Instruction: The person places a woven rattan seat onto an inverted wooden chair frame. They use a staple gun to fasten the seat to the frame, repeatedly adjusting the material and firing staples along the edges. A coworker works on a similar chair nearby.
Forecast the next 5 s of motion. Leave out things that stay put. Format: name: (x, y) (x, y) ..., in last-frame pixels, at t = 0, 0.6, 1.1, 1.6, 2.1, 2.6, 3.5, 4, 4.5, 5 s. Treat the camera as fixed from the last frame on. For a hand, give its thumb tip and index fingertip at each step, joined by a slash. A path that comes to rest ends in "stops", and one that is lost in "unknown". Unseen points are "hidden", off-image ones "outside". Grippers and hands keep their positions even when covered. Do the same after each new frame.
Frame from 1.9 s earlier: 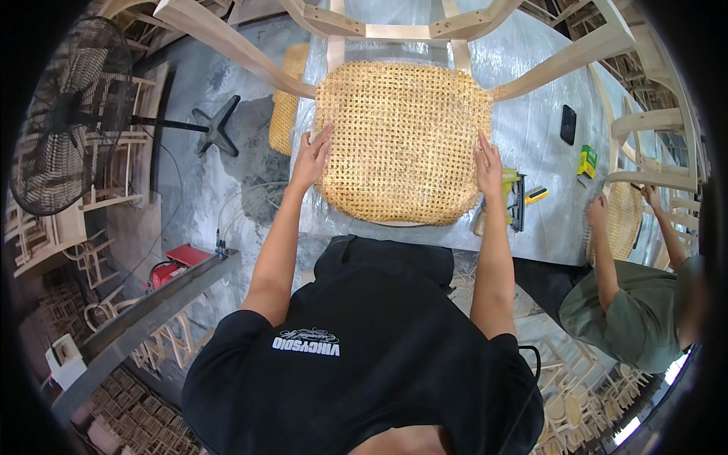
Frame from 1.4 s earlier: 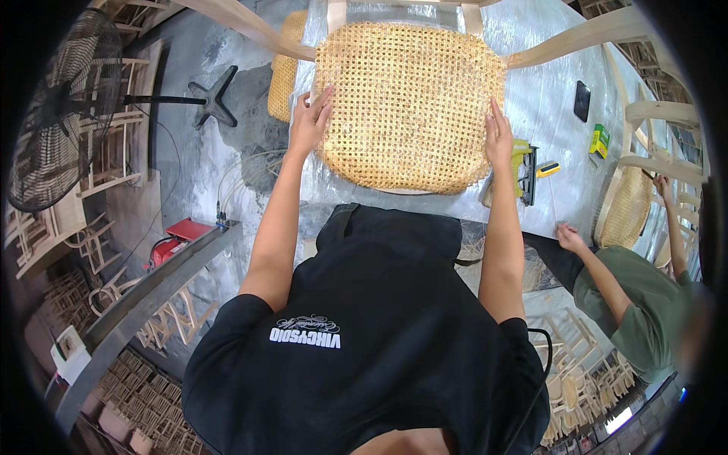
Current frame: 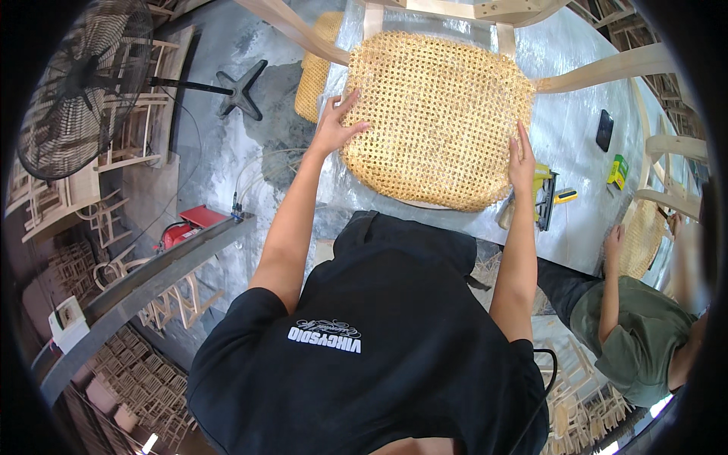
left hand: (370, 124)/(360, 90) (364, 116)/(365, 89) (364, 109)/(365, 86) (366, 110)/(367, 86) stops
right hand: (511, 136)/(518, 118) (505, 139)/(516, 120) (502, 150)/(517, 119) (503, 148)/(516, 120) (503, 150)/(518, 121) (502, 149)/(518, 120) (503, 151)/(518, 120) (500, 151)/(514, 121) (502, 148)/(516, 119) (504, 146)/(519, 117)

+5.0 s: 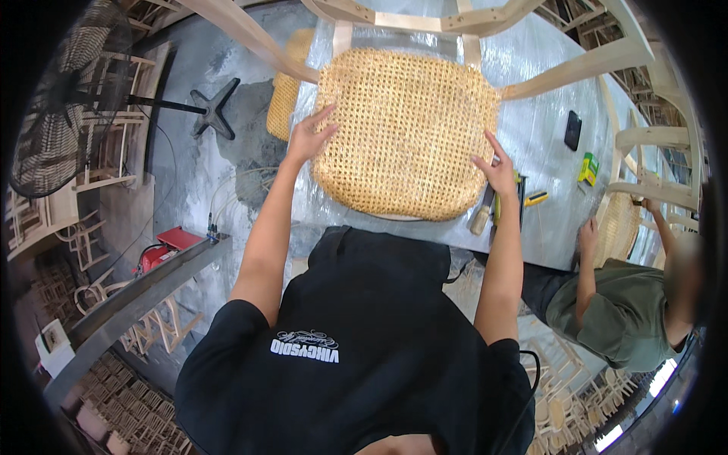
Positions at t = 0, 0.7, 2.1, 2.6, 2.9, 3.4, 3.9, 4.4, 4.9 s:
right hand: (470, 156)/(484, 127) (470, 155)/(484, 126) (472, 156)/(484, 129) (472, 159)/(484, 130) (472, 160)/(484, 132) (469, 160)/(481, 131) (471, 156)/(483, 130) (411, 200)/(446, 144) unknown

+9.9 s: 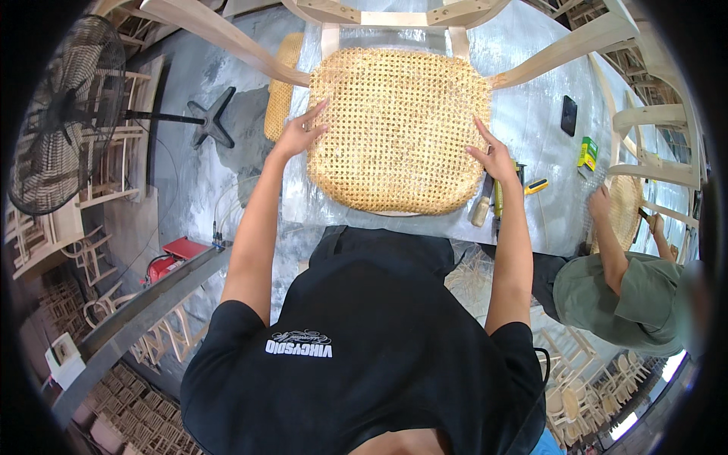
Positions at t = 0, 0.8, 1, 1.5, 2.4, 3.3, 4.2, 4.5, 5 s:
wooden-handled chisel: (482, 205) (482, 205) (482, 205) (488, 194) (509, 174) (420, 73) (418, 66) (413, 65) (412, 63)
right hand: (466, 149)/(474, 115) (468, 147)/(474, 117) (475, 133)/(476, 116) (478, 197)/(497, 191) (502, 187)/(513, 174) (419, 96)/(428, 85) (419, 86)/(430, 79) (415, 86)/(426, 83) (411, 86)/(424, 83)

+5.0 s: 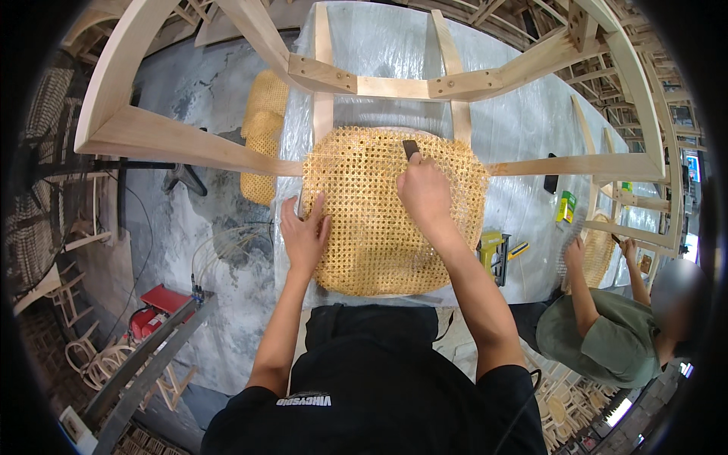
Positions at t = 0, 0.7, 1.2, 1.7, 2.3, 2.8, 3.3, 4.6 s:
wooden-handled chisel: (413, 154) (414, 151) (414, 154) (410, 143) (395, 134) (416, 146) (409, 145) (419, 151)
left hand: (326, 216)/(322, 192) (399, 154)/(391, 121) (403, 153)/(391, 131) (402, 152)/(391, 130) (406, 153)/(387, 134) (406, 153)/(392, 132) (400, 152)/(393, 132) (412, 154)/(397, 132)
right hand: (408, 174)/(420, 168) (410, 172)/(422, 163) (407, 176)/(420, 168) (408, 164)/(418, 163) (394, 133)/(407, 125) (418, 152)/(427, 154) (414, 155)/(419, 155) (421, 169)/(433, 165)

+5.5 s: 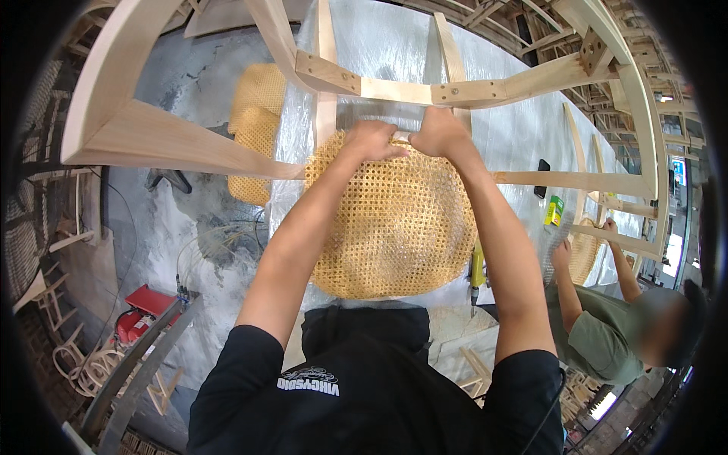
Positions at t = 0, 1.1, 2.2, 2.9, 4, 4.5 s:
wooden-handled chisel: (407, 139) (436, 152) (391, 141) (469, 300) (459, 253) (479, 258)
left hand: (410, 157)/(391, 136) (397, 158)/(379, 127) (391, 157)/(380, 135) (385, 148)/(373, 121) (324, 234)/(292, 218) (321, 214)/(303, 206)
right hand: (417, 130)/(432, 127) (435, 159)/(439, 152) (388, 147)/(402, 146) (461, 303)/(473, 298) (445, 266)/(456, 256) (468, 270)/(484, 260)

